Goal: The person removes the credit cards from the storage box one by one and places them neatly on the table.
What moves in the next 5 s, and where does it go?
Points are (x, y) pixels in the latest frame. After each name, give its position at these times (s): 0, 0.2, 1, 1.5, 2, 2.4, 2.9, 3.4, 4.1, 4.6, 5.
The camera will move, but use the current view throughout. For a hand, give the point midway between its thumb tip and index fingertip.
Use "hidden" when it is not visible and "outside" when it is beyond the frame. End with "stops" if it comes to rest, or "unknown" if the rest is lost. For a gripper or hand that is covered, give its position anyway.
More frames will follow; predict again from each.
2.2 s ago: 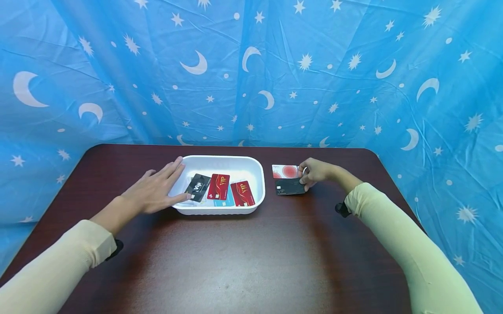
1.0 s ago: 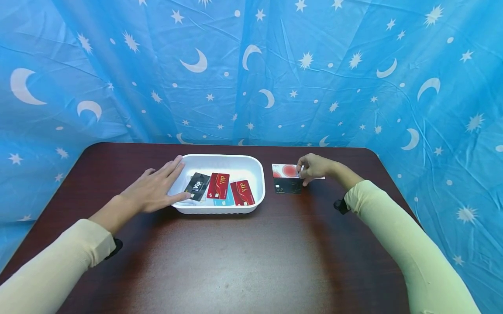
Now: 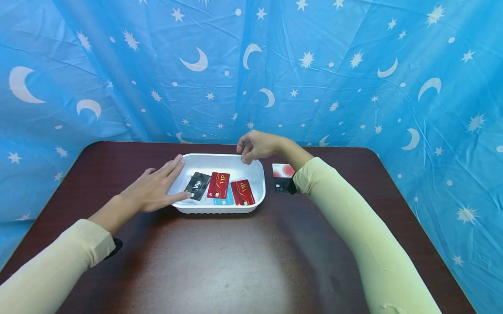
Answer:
red VIP card: (242, 193) (242, 193) (242, 193) (242, 193) (241, 195) (241, 195) (241, 193) (242, 194) (245, 194) (249, 189) (254, 175)
right hand: (235, 158) (230, 163) (227, 179) (227, 181) (227, 183) (226, 185) (229, 184) (231, 184) (236, 182) (246, 175) (257, 163)

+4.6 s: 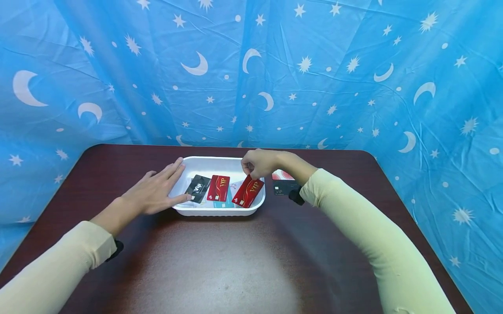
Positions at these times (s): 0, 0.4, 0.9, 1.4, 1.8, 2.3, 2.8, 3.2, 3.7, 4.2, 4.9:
red VIP card: (248, 191) (253, 176) (268, 163) (288, 163) (299, 170) (309, 176) (317, 183) (318, 184) (317, 187) stops
right hand: (246, 177) (257, 165) (277, 154) (297, 156) (307, 163) (317, 169) (324, 176) (324, 177) (322, 181) (320, 182) (318, 183)

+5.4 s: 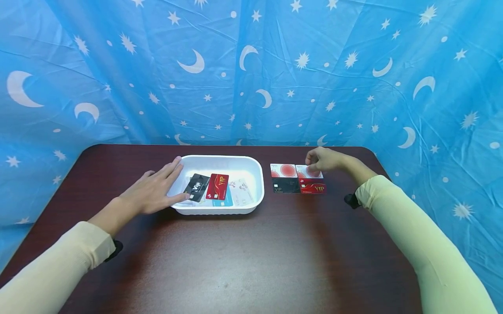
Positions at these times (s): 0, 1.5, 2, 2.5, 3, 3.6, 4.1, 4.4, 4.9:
right hand: (302, 169) (218, 166) (211, 175) (208, 177) (206, 183) stops

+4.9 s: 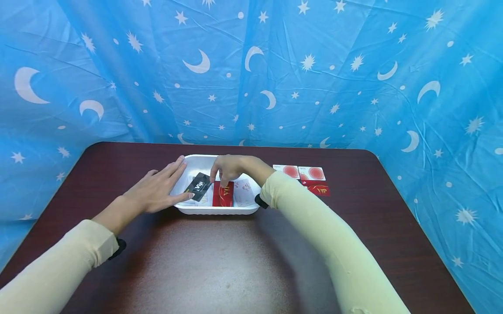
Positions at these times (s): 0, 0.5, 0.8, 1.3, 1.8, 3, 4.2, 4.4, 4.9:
red VIP card: (223, 194) (229, 193) (230, 191) (239, 183) (254, 176) (295, 185) (296, 200) stops
right hand: (211, 186) (221, 183) (227, 182) (241, 172) (261, 167) (303, 179) (302, 193) (300, 193) (297, 196)

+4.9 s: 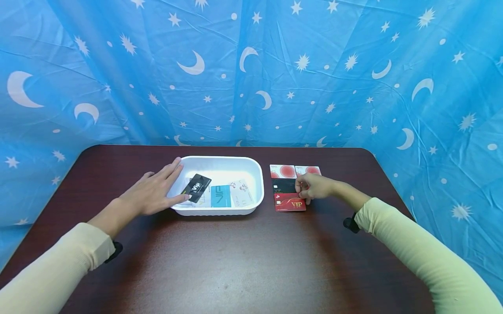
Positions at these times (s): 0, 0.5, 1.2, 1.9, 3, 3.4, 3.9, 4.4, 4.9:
red VIP card: (290, 202) (289, 203) (288, 203) (276, 206) stops
right hand: (293, 196) (292, 197) (294, 197) (272, 171) (229, 176) (227, 179) (226, 183) (227, 187) (227, 190)

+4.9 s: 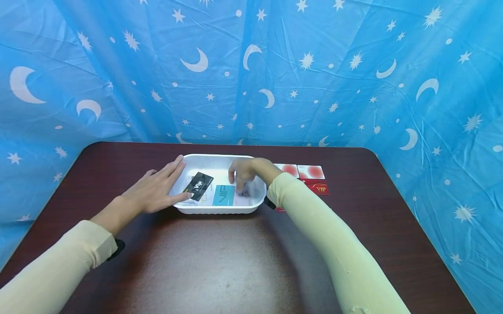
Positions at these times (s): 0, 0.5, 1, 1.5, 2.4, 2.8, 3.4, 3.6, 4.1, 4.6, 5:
white patterned card: (243, 196) (243, 196) (241, 195) (241, 194) (251, 188) (262, 181) (289, 174) (298, 175) (310, 187) (322, 194) (323, 200)
right hand: (230, 189) (230, 189) (229, 186) (228, 183) (241, 178) (259, 168) (292, 163) (299, 165) (312, 178) (325, 187) (326, 194)

